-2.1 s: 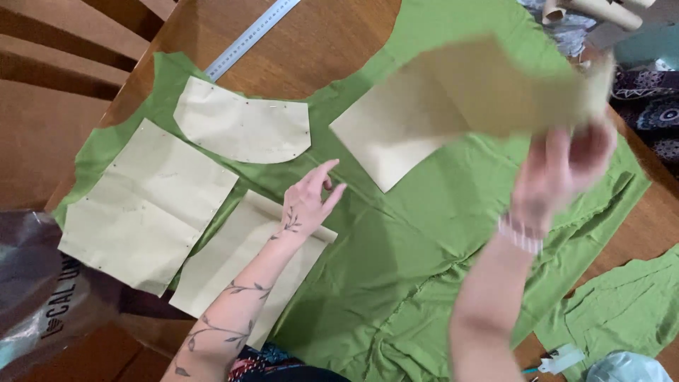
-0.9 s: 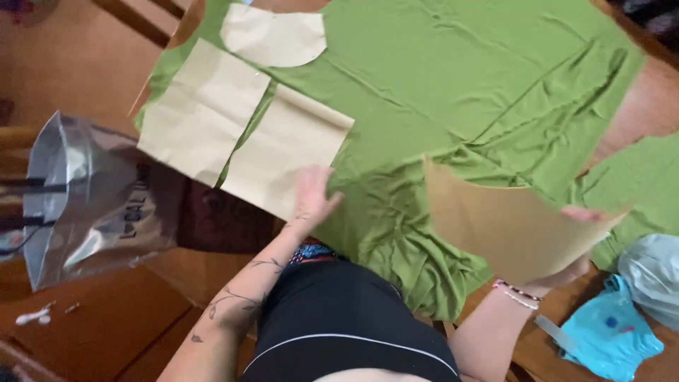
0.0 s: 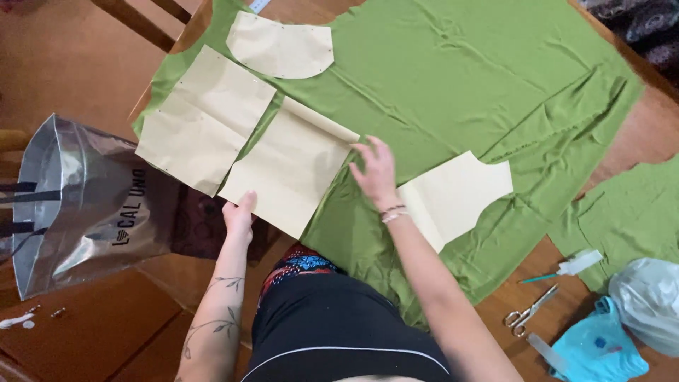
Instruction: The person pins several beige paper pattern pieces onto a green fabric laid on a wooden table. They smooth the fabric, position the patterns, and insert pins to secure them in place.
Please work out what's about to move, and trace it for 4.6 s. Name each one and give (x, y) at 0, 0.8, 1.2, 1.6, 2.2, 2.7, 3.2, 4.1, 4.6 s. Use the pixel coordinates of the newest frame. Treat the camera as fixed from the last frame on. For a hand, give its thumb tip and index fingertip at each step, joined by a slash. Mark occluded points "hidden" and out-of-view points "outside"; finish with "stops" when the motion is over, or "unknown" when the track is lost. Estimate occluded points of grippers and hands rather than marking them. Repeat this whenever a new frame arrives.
long beige bodice pattern piece: (454, 198) (454, 198) (454, 198) (454, 198) (454, 198) (454, 198) (451, 204) (452, 205) (446, 211)
wide beige pattern piece with curled edge: (292, 167) (413, 46) outside outside (399, 103) (371, 118) (336, 117) (334, 158) (306, 163)
left hand: (253, 192)/(245, 192) (376, 67)/(358, 76) (393, 23)/(383, 34) (392, 22)/(389, 29) (339, 126)/(339, 131) (322, 160)/(323, 160) (298, 175)/(298, 175) (294, 218)/(294, 217) (252, 212)/(256, 212)
right hand: (356, 163)/(357, 146) outside outside outside (480, 86)/(480, 71) (379, 227)/(374, 220) (451, 260)/(452, 256) (437, 256)/(460, 249) (425, 254)/(444, 249)

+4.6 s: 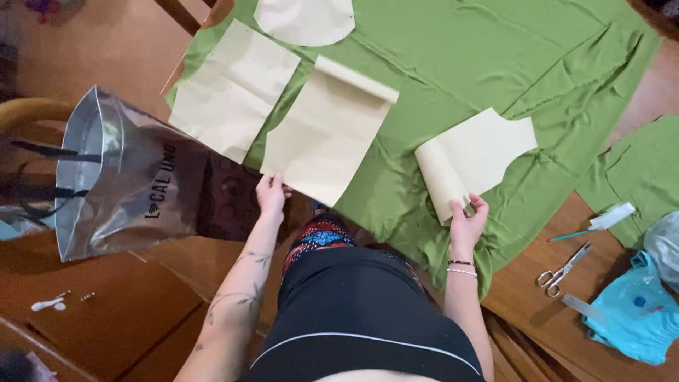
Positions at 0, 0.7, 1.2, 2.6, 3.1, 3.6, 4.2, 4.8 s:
long beige bodice pattern piece: (472, 159) (456, 151) (456, 151) (343, 119) (312, 123) (311, 121) (328, 142) (339, 151)
wide beige pattern piece with curled edge: (329, 131) (327, 127) (320, 131) (222, 63) stops
left hand: (280, 172)/(283, 174) (265, 167)/(269, 171) (273, 167)/(278, 181) (251, 116)/(278, 112) (252, 156)/(280, 161) (270, 171)/(271, 170) (280, 187)/(288, 190) (282, 175)/(279, 168)
right hand: (454, 201)/(472, 195) (327, 140)/(331, 120) (368, 108)/(369, 95) (380, 124)/(395, 101) (335, 135)/(334, 110) (356, 77)/(367, 54) (392, 38)/(386, 50) (385, 151)/(409, 108)

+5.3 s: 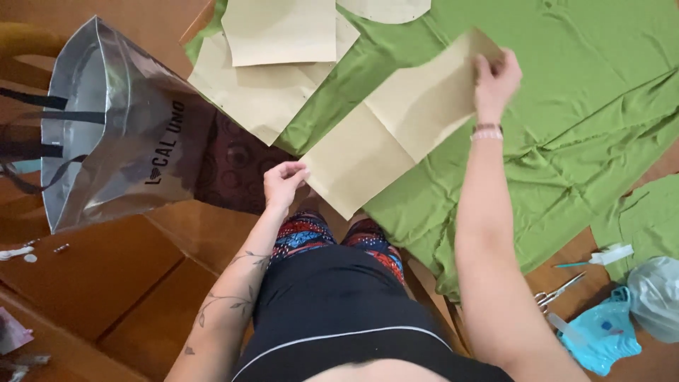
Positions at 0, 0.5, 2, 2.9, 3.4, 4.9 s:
long beige bodice pattern piece: (390, 129) (379, 117) (368, 115) (374, 120) (381, 114) (371, 118)
left hand: (308, 171)/(306, 166) (304, 166)/(292, 159) (314, 170)/(295, 162) (312, 182)/(309, 180) (321, 172)/(316, 180) (312, 174)/(308, 172)
right hand: (478, 60)/(485, 56) (446, 38)/(451, 41) (436, 36)/(448, 19) (451, 47)/(457, 31) (461, 31)/(468, 19) (443, 39)/(452, 26)

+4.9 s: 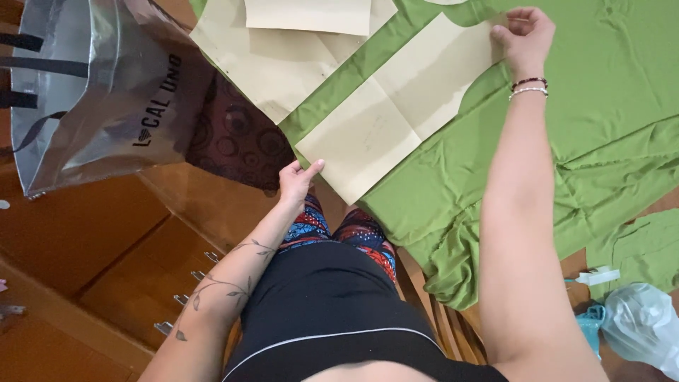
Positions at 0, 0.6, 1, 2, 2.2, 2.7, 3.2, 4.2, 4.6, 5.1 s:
long beige bodice pattern piece: (396, 108) (395, 109) (395, 107) (397, 105) (397, 105) (420, 137) (400, 105) (403, 107) (404, 106) (442, 108)
left hand: (323, 162)/(318, 158) (322, 161)/(318, 159) (322, 159)/(318, 156) (334, 179)/(322, 170) (335, 178)/(325, 176) (332, 195)/(336, 193) (321, 183)/(327, 166) (330, 173)/(329, 165) (328, 164)/(317, 167) (346, 193)/(345, 184)
right hand: (493, 28)/(507, 14) (489, 31)/(504, 19) (489, 28)/(504, 18) (496, 28)/(501, 21) (500, 27)/(503, 20) (545, 9)/(539, 16) (488, 16)/outside (489, 19)/(495, 4) (488, 20)/(495, 10) (539, 23)/(540, 18)

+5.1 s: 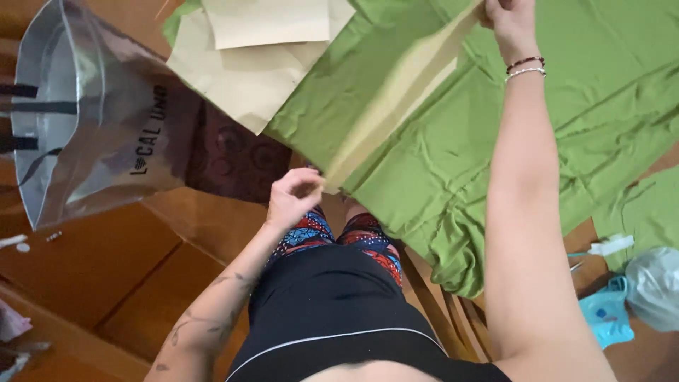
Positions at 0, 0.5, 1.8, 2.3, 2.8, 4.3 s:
long beige bodice pattern piece: (403, 95) (446, 152) (481, 194) (498, 202) (528, 199) (584, 199)
large green fabric: (467, 95) (467, 95) (467, 95) (467, 95) (471, 96) (498, 110)
left hand: (324, 190)/(321, 181) (389, 236)/(397, 232) (414, 192)/(401, 172) (430, 193)/(440, 166) (436, 186)/(440, 165) unknown
right hand: (484, 2)/outside (528, 53)/(528, 48) (600, 208)/(629, 208) (514, 199)/(545, 189) (562, 192)/(595, 182) (554, 186)/(574, 189)

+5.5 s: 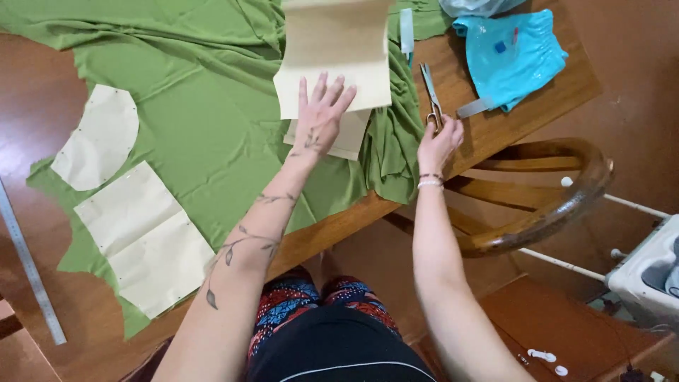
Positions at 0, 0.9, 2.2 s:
metal scissors: (433, 101) (418, 154) (220, 275)
left hand: (336, 105)/(357, 90) (154, 325)/(149, 322) (185, 294)/(195, 287)
right hand: (430, 125)/(442, 117) (387, 159)/(390, 163) (206, 308)/(214, 299)

